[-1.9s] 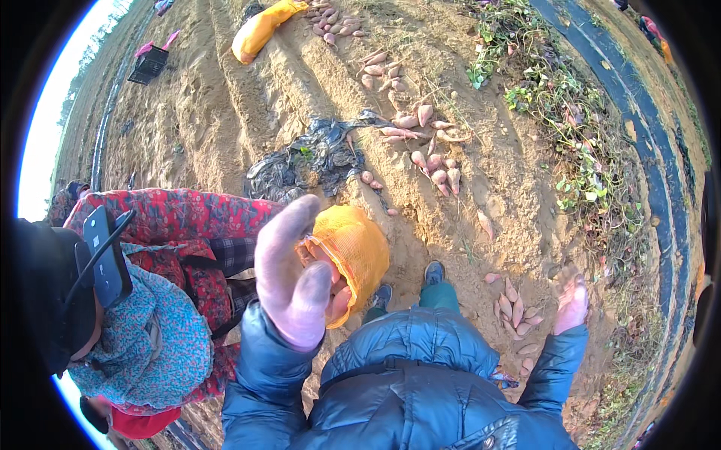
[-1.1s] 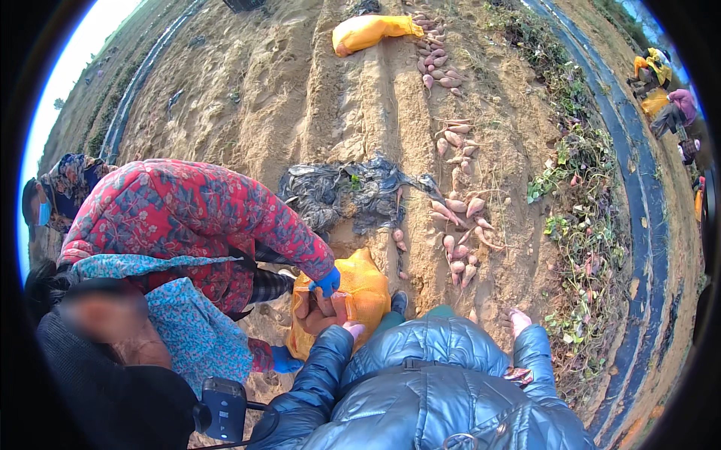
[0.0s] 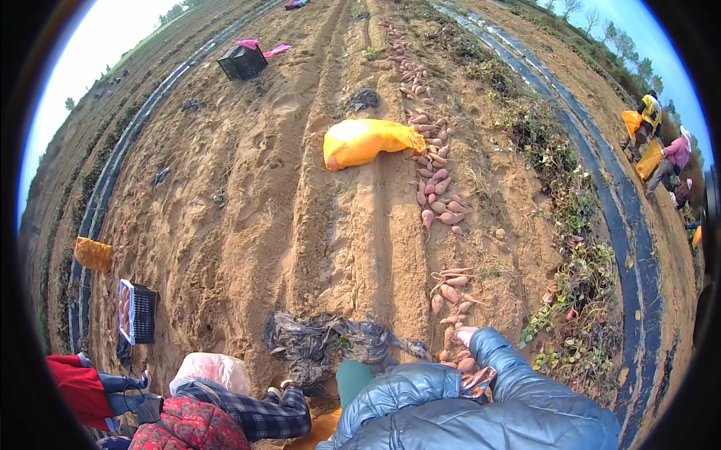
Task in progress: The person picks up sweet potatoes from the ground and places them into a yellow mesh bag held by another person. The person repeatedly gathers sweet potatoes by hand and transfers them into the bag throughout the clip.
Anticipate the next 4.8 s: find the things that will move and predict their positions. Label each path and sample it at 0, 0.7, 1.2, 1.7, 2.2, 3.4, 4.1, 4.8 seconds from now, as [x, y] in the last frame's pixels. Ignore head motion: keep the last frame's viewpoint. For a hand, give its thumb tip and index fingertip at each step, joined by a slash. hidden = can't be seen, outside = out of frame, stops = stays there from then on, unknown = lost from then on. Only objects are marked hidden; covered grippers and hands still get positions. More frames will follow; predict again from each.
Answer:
yellow mesh bag stuffed with bags: [366, 141] [366, 141] [366, 141] [366, 141] [366, 141] [330, 126] [366, 129] [368, 126]
left hand: [338, 408]/[340, 408] [272, 293]/[273, 296] [288, 171]/[289, 173] [272, 195]/[273, 199] [282, 168]/[281, 176] [345, 87]/[339, 83] [347, 108]/[351, 116] [348, 103]/[343, 102]
right hand: [454, 334]/[452, 335] [409, 282]/[406, 287] [413, 242]/[413, 249] [385, 165]/[387, 169] [398, 152]/[399, 157] [324, 133]/[332, 138] [344, 124]/[344, 122] [341, 125]/[345, 121]

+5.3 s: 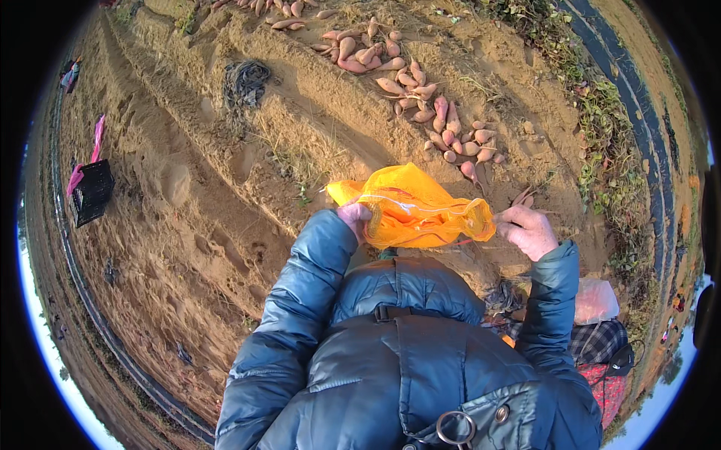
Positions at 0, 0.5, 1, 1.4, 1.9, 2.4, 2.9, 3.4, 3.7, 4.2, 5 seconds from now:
yellow mesh bag stuffed with bags: [412, 209] [425, 207] [425, 201] [408, 201] [423, 161] [430, 204] [412, 200] [422, 203] [422, 183] [395, 159] [417, 199]
left hand: [363, 214]/[392, 186] [396, 213]/[421, 186] [405, 218]/[431, 186] [418, 183]/[434, 164] [424, 124]/[437, 128] [402, 140]/[414, 134] [369, 150]/[380, 139] [427, 155]/[425, 154] [425, 131]/[433, 143] [360, 79]/[378, 82] [465, 129]/[472, 96]
right hand: [500, 237]/[495, 225] [431, 184]/[426, 180] [441, 186]/[434, 180] [442, 190]/[439, 179] [486, 190]/[483, 182] [505, 167]/[508, 155] [443, 154]/[440, 150] [488, 171]/[501, 161] [443, 210]/[452, 182] [423, 233]/[416, 215] [389, 250]/[387, 244]

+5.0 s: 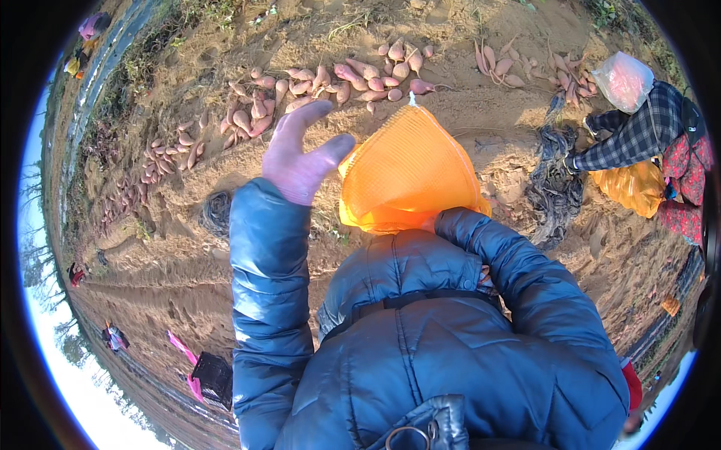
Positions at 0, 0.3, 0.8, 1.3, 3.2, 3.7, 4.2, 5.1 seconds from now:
yellow mesh bag stuffed with bags: [410, 171] [422, 191] [402, 181] [400, 179] [404, 162] [417, 177] [432, 169] [409, 206]
empty yellow mesh bag: hidden hidden hidden hidden [435, 214] [365, 227] [364, 239] [316, 407]
left hand: [345, 150]/[321, 107] [422, 190]/[428, 162] [357, 243]/[367, 236] [380, 250]/[376, 218] [430, 208]/[421, 198] [249, 184]/[285, 156] [249, 269]/[259, 252] outside/[170, 449]
right hand: [428, 235]/[423, 230] [428, 239]/[422, 232] [430, 214]/[415, 200] [428, 200]/[419, 198] [432, 211]/[418, 197] [436, 218]/[429, 203] [459, 224]/[451, 208] [420, 217]/[412, 207]

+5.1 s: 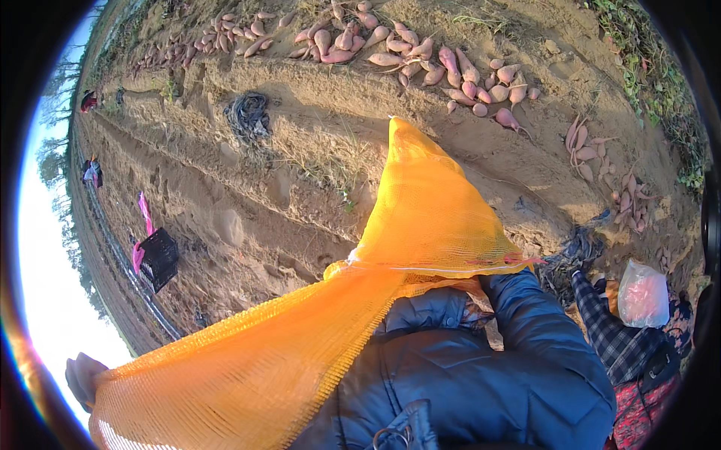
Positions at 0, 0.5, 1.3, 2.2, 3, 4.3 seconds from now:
yellow mesh bag stuffed with bags: [434, 214] [354, 212] [365, 229] [456, 196] [460, 133] [71, 197]
empty yellow mesh bag: [242, 366] [208, 314] [226, 370] [237, 411] [277, 260] [236, 211]
left hand: [70, 345]/[79, 343] [92, 359]/[97, 357] [104, 405]/[103, 402] [176, 443]/[169, 438] [221, 286]/[220, 280] [202, 216]/[206, 205]
right hand: [438, 231]/[436, 216] [433, 254]/[423, 229] [418, 248]/[409, 231] [519, 175]/[516, 170] [565, 112]/[562, 101] [236, 171]/[246, 157]

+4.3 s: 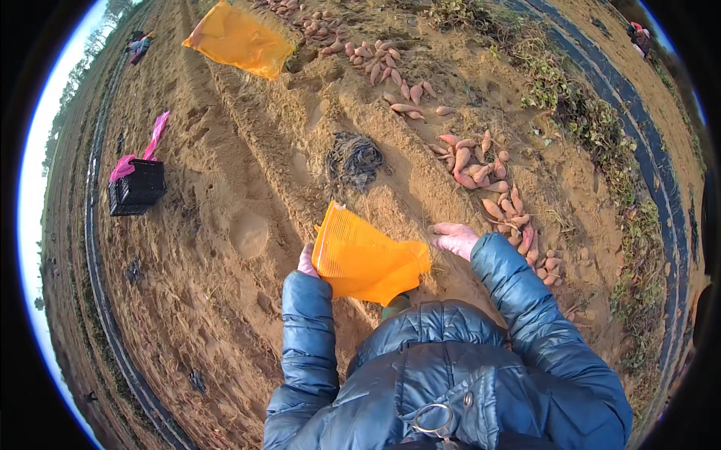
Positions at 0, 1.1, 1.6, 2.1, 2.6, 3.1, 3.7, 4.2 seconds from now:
yellow mesh bag stuffed with bags: [240, 40] [270, 63] stops
empty yellow mesh bag: [366, 261] [522, 361] [507, 267] stops
left hand: [335, 242]/[336, 231] [537, 417]/[531, 416] [525, 385]/[525, 386] [533, 323]/[526, 321] [524, 305]/[517, 300] [529, 303]/[523, 299] [532, 345]/[527, 340] [491, 376]/[484, 373]
right hand: [429, 243]/[427, 231] [547, 416]/[553, 392] [502, 387]/[499, 377] [503, 373]/[502, 369] [535, 380]/[531, 376] [492, 407]/[489, 405] [506, 424]/[503, 421] [530, 413]/[527, 408]

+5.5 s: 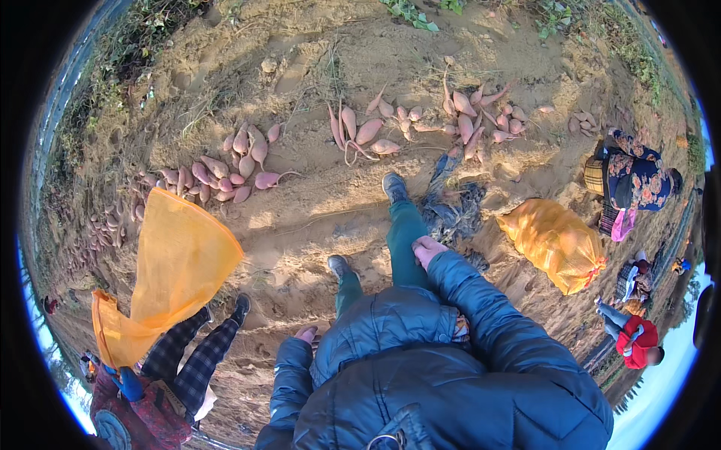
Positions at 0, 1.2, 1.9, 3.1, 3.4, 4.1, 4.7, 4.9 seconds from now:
empty yellow mesh bag: [171, 270] [171, 270] [171, 270] [171, 270] [171, 270] [171, 270] [232, 357] [240, 367]
large long sweet potato: [465, 127] [465, 127] [464, 122] [292, 159] [219, 237] [154, 317] [135, 384] [150, 416]
left hand: [315, 327]/[317, 325] [325, 285]/[321, 280] [442, 243]/[443, 224] [310, 213]/[302, 198] [240, 278]/[237, 257] [209, 408]/[211, 394] [208, 418]/[207, 403] [220, 436]/[214, 406]
right hand: [413, 244]/[412, 247] [381, 228]/[382, 229] [467, 142]/[477, 138] [314, 186]/[306, 174] [233, 174]/[237, 185] [119, 303]/[127, 286] [107, 403]/[99, 379] [138, 432]/[124, 410]

